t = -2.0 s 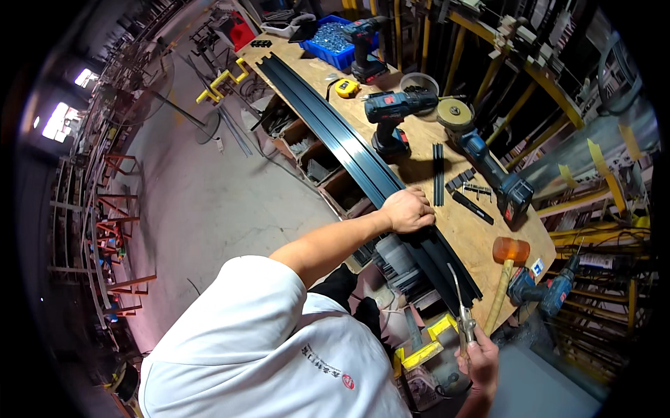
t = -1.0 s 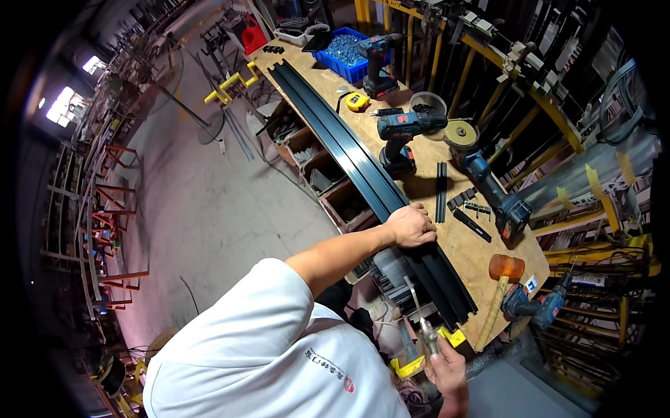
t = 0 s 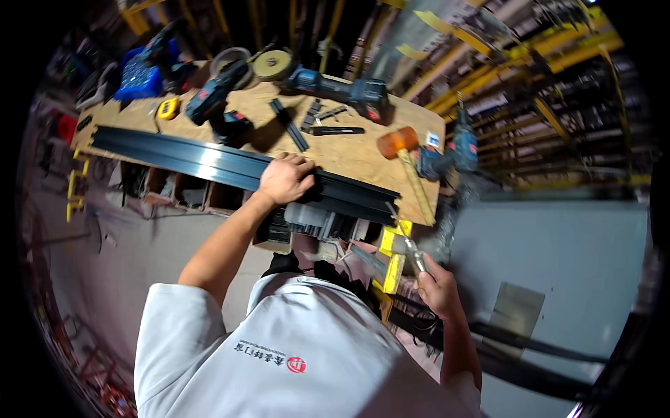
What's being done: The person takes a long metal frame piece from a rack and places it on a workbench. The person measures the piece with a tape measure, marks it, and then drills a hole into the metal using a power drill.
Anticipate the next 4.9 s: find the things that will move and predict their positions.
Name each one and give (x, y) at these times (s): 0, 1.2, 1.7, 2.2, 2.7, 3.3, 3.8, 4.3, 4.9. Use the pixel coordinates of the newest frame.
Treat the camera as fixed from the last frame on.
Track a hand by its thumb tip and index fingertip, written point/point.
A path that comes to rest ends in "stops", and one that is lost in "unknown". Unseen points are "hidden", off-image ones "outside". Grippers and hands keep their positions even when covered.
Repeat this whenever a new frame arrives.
metal air blow gun with coiled hose: (412, 251) (393, 407) (393, 390) outside (383, 348) hidden hidden hidden hidden
left hand: (311, 179)/(310, 167) (286, 148)/(289, 134) (253, 306)/(249, 306) (305, 339)/(299, 340) (285, 347)/(278, 347) (286, 345)/(282, 344) (262, 321)/(261, 318) (219, 277)/(220, 279) (196, 234)/(196, 235)
right hand: (422, 276)/(420, 256) (395, 402)/(391, 402) (392, 390)/(393, 390) outside (382, 345)/(382, 345) (344, 343)/(344, 342) (330, 339)/(328, 340) (246, 252)/(249, 239) (175, 121)/(174, 112)

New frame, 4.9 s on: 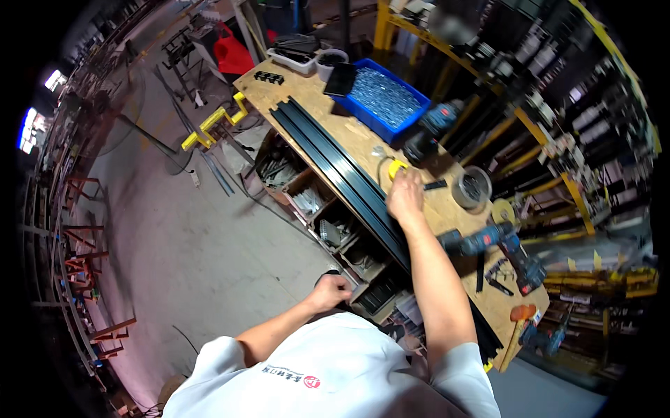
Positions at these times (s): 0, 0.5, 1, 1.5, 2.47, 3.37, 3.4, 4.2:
yellow tape measure: (398, 169) (382, 190) (380, 279) (448, 322) (467, 324) (496, 362) stops
left hand: (350, 294)/(347, 293) (364, 222)/(373, 230) (364, 274)/(366, 273) (364, 213)/(364, 220) (332, 170)/(331, 175) (397, 255)/(395, 262) (397, 254)/(394, 262) (416, 286)/(432, 272)
right hand: (396, 185)/(400, 175) (379, 202)/(410, 175) (376, 289)/(382, 276) (444, 316)/(451, 325) (461, 321)/(469, 320) (493, 358)/(496, 359) stops

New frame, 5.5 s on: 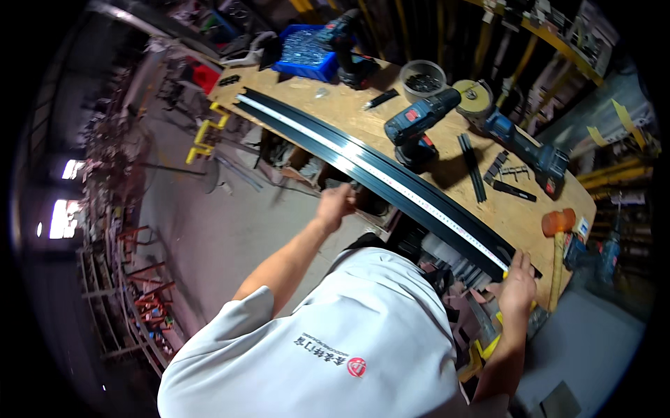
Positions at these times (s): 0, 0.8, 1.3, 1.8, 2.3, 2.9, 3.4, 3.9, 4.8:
long dark metal frame profile: (387, 178) (371, 230) (379, 220) (383, 208) (381, 202) (383, 232) stops
yellow tape measure: (508, 274) (473, 355) (475, 357) (472, 354) (473, 351) (488, 375) (488, 373) stops
left hand: (350, 185)/(352, 196) (354, 217)/(361, 218) (367, 218)/(373, 220) (370, 210)/(377, 215) (368, 208)/(376, 214) (358, 191)/(364, 197) (354, 184)/(363, 187) stops
right hand: (497, 288)/(522, 253) (466, 360)/(489, 346) (465, 354)/(492, 344) (472, 350)/(474, 350) (475, 346)/(476, 349) (486, 372)/(489, 372) (488, 371)/(491, 371) (488, 370)/(493, 368) (489, 367)/(495, 366)

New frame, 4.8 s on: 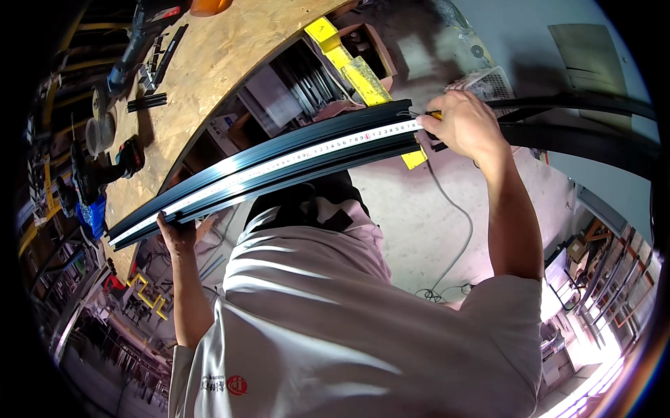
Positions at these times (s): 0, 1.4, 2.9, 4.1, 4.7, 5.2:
long dark metal frame profile: (247, 175) (247, 175) (212, 193) (178, 204) (189, 196) (169, 204)
yellow tape measure: (432, 118) (440, 115) (443, 116) (291, 162) (296, 155) (211, 197)
left hand: (160, 209)/(170, 198) (161, 208)/(169, 201) (170, 205)/(177, 200) (200, 221)/(182, 206) (214, 214)/(202, 190) (217, 212)/(208, 191)
right hand: (425, 117)/(437, 104) (432, 117)/(443, 107) (430, 118)/(440, 111) (254, 175)/(264, 162) (255, 173)/(266, 156) (173, 194)/(174, 179)

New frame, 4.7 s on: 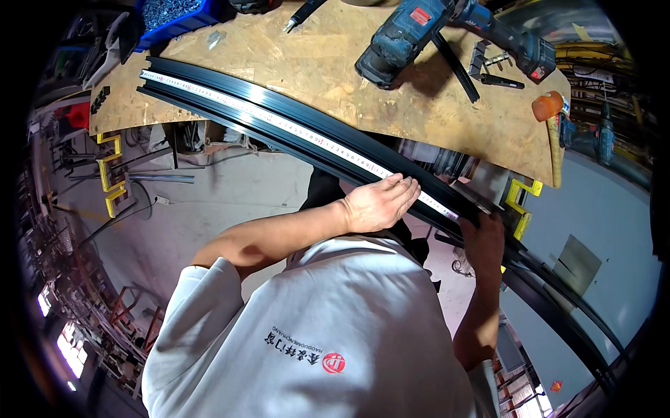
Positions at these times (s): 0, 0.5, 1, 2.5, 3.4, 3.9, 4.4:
long dark metal frame profile: (351, 153) (350, 147) (348, 148) (372, 164) (381, 166) stops
yellow tape measure: (468, 224) (435, 211) (451, 222) stops
blue cordless drill with thin bit: (595, 139) (595, 139) (595, 139) (576, 251) (443, 241) (431, 237) (427, 233)
left hand: (398, 211)/(416, 188) (399, 211)/(415, 191) (404, 210)/(422, 194) (422, 217)/(434, 197) (424, 223)/(442, 214) (429, 227)/(447, 219) (426, 221)/(447, 213)
right hand: (463, 222)/(477, 221) (432, 183)/(453, 180) (522, 159)/(524, 158) (547, 248)/(562, 218) (455, 251)/(453, 198) (449, 250)/(447, 194) (449, 247)/(444, 191)

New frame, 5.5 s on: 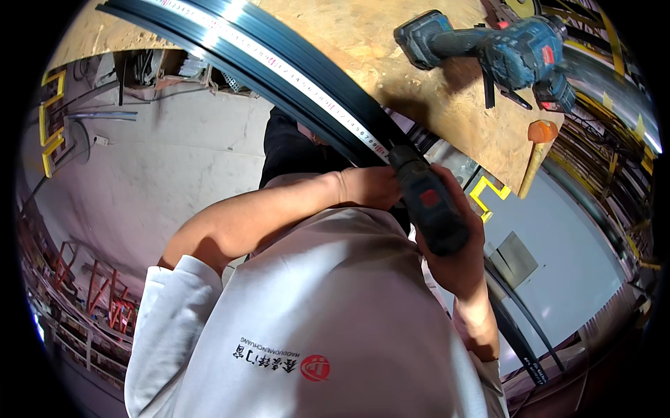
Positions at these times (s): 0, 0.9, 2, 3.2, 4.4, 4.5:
long dark metal frame profile: (351, 118) (338, 130) (351, 127) (382, 141) (366, 125) (365, 124)
yellow tape measure: (419, 195) (419, 195) (419, 195) (356, 24) (348, 14) (348, 14)
blue cordless drill with thin bit: (429, 201) (412, 205) (475, 250) (433, 248) (400, 227) (401, 227)
left hand: (394, 198)/(405, 188) (388, 182)/(409, 176) (388, 187)/(411, 178) (355, 24)/(338, 6) outside outside
right hand: (420, 231)/(433, 169) (411, 225)/(429, 164) (454, 267)/(492, 214) (419, 260)/(451, 221) (392, 246)/(415, 193) (391, 247)/(416, 192)

